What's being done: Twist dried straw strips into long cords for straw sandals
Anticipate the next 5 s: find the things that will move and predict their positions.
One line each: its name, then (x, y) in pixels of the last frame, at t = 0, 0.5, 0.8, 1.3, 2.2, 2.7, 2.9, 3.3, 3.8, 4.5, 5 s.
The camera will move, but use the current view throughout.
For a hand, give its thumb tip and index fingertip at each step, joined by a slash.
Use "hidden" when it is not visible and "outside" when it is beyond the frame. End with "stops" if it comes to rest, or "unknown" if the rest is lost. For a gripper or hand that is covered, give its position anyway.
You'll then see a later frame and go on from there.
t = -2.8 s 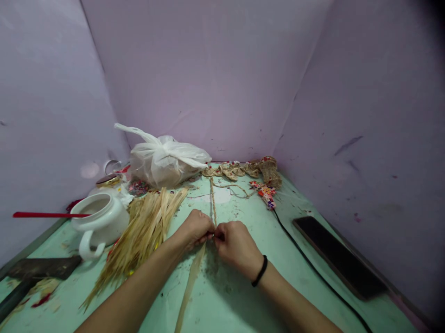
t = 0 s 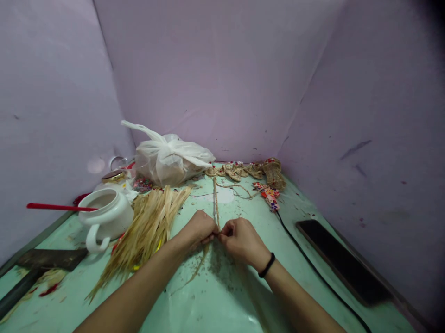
dried straw strip: hidden hidden hidden hidden hidden hidden hidden hidden (154, 209) (182, 244) (198, 248)
left hand: (217, 233)/(215, 235) (217, 228)/(213, 230) (212, 234)/(211, 239) (222, 244)/(220, 241) (215, 237)/(213, 239) (215, 233)/(212, 235) (215, 235)/(214, 237) (207, 230)/(207, 234) (162, 196)/(161, 199) (192, 233)/(198, 235) (217, 236)/(221, 240)
right hand: (222, 237)/(221, 243) (218, 222)/(219, 227) (218, 233)/(223, 235) (220, 236)/(223, 234) (223, 238)/(222, 244) (222, 228)/(225, 234) (217, 232)/(221, 237) (220, 235)/(222, 239) (218, 238)/(222, 243) (220, 234)/(224, 239) (220, 234)/(223, 239)

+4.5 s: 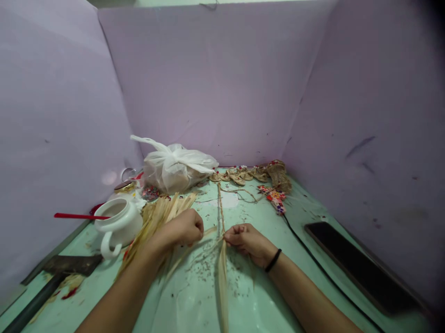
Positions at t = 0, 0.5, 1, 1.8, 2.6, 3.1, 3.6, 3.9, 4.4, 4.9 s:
dried straw strip: (188, 250) (204, 253) (195, 250) (208, 269) (222, 277) (232, 276) (234, 277) (232, 277) (228, 276) (226, 278)
left hand: (197, 238)/(203, 241) (221, 241)/(226, 245) (213, 245)/(218, 246) (221, 239)/(216, 245) (226, 241)/(220, 242) (227, 242)/(221, 245) (226, 239)/(220, 244) (227, 240)/(221, 240) (225, 238)/(220, 239) (223, 242)/(221, 242)
right hand: (224, 239)/(229, 244) (225, 239)/(228, 243) (225, 239)/(227, 242) (226, 240)/(228, 242) (227, 236)/(229, 239) (226, 238)/(229, 240) (228, 242)/(228, 241) (228, 242)/(229, 240) (228, 238)/(230, 240) (220, 224)/(233, 239)

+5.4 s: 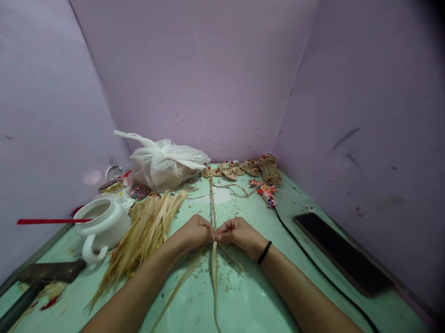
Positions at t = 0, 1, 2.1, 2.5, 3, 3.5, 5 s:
dried straw strip: (214, 276) (225, 277) (228, 277) hidden hidden hidden hidden
left hand: (213, 240)/(213, 241) (217, 239)/(213, 239) (215, 239)/(217, 246) (214, 239)/(213, 249) (209, 239)/(205, 247) (220, 261)/(219, 265) (211, 243)/(209, 247)
right hand: (217, 240)/(218, 238) (224, 242)/(221, 247) (216, 253)/(210, 229) (220, 244)/(220, 247) (216, 238)/(219, 241) (213, 241)/(217, 246) (219, 234)/(220, 236)

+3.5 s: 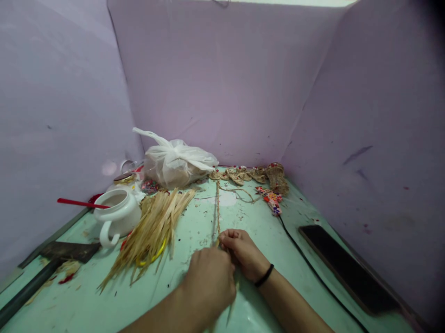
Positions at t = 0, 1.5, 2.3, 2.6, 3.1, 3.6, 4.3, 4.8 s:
left hand: (225, 259)/(223, 263) (217, 241)/(215, 244) (215, 247)/(214, 253) (219, 263)/(224, 258) (218, 240)/(220, 248) (212, 248)/(211, 250) (216, 246)/(216, 250) (214, 249)/(215, 252)
right hand: (219, 240)/(222, 245) (225, 234)/(226, 235) (218, 241)/(220, 243) (216, 242)/(220, 243) (217, 241)/(218, 243) (222, 247)/(222, 254) (219, 235)/(222, 239) (214, 242)/(218, 249)

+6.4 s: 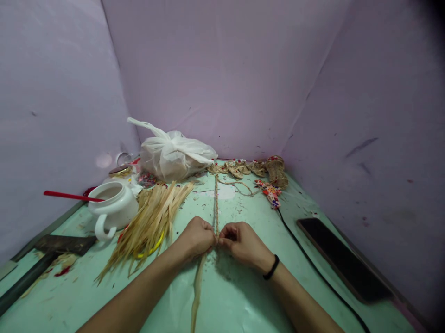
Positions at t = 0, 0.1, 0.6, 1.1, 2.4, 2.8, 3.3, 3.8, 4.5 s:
left hand: (213, 244)/(216, 244) (212, 244)/(215, 246) (213, 244)/(212, 246) (213, 245)/(214, 247) (213, 248)/(213, 248) (219, 245)/(218, 248) (218, 243)/(217, 251) (192, 226)/(191, 231) (170, 204)/(167, 207)
right hand: (222, 243)/(220, 245) (223, 243)/(221, 247) (221, 251)/(222, 258) (217, 243)/(221, 245) (223, 245)/(223, 251) (222, 251)/(229, 258) (216, 239)/(225, 246) (214, 240)/(218, 244) (213, 240)/(216, 246)

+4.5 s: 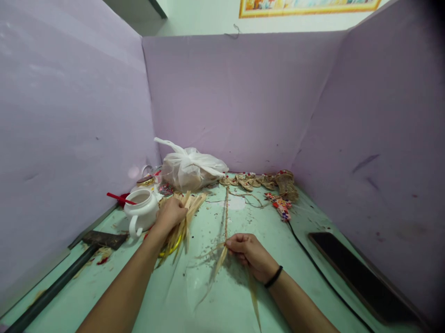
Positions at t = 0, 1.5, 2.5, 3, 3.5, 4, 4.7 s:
dried straw strip: (179, 217) (188, 258) (207, 279) (242, 281) (245, 281) (247, 275) (234, 278)
left hand: (187, 210)/(184, 213) (201, 248)/(202, 251) (226, 246)/(219, 248) (237, 246)/(221, 244) (240, 242)/(226, 245) (234, 245)/(230, 248) (227, 248)/(226, 249)

